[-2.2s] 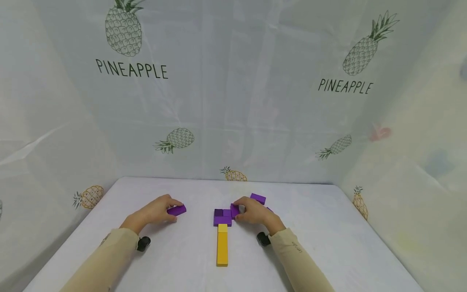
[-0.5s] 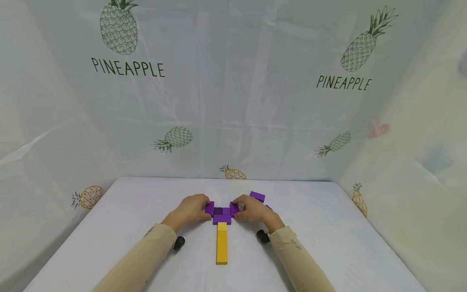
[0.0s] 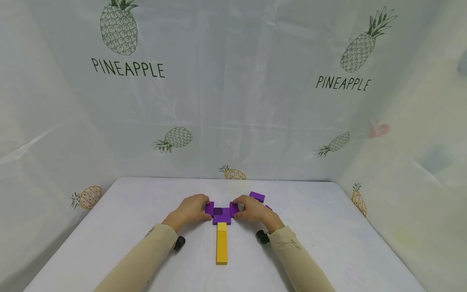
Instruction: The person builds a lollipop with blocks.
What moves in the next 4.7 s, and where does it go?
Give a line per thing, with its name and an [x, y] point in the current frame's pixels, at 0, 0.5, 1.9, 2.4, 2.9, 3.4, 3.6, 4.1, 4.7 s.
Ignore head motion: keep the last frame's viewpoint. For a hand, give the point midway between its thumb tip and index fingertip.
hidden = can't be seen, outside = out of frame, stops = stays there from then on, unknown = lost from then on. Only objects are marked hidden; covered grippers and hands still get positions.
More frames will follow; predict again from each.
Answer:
dark purple cube: hidden hidden [248, 204] [245, 206] [245, 208] [245, 208] [244, 206] [230, 200] [218, 204]
right hand: [234, 212] [234, 212] [250, 209] [247, 210] [247, 211] [245, 211] [244, 208] [229, 203] [217, 205]

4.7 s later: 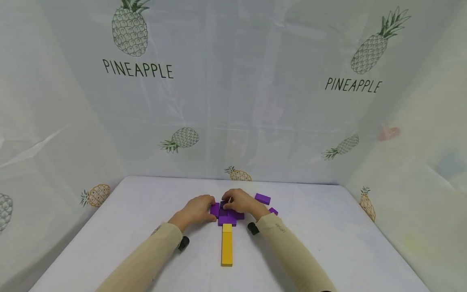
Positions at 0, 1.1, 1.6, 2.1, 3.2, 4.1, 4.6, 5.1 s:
small purple cube: [273, 212] [273, 212] [273, 212] hidden [273, 215] [270, 215] [267, 216] [259, 210]
right hand: [223, 206] [221, 208] [223, 204] [249, 205] [271, 222] [270, 219] [268, 220] [260, 214]

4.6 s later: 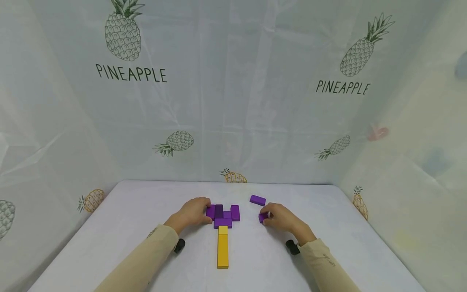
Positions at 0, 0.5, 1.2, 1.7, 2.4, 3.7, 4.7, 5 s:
small purple cube: [263, 217] [255, 211] [236, 205] [227, 208] stops
right hand: [264, 221] [255, 215] [235, 209] [227, 209] [225, 209] [248, 201] [260, 203] [255, 201]

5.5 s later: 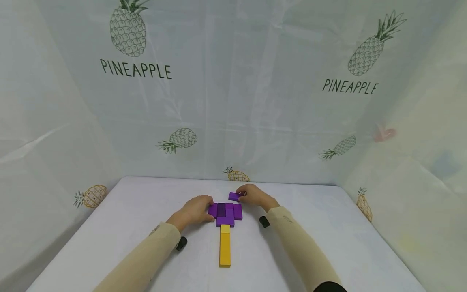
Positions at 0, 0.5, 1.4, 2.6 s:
purple rectangular block: [236, 196] [227, 198] stops
right hand: [238, 199] [229, 199] [226, 201] [238, 214]

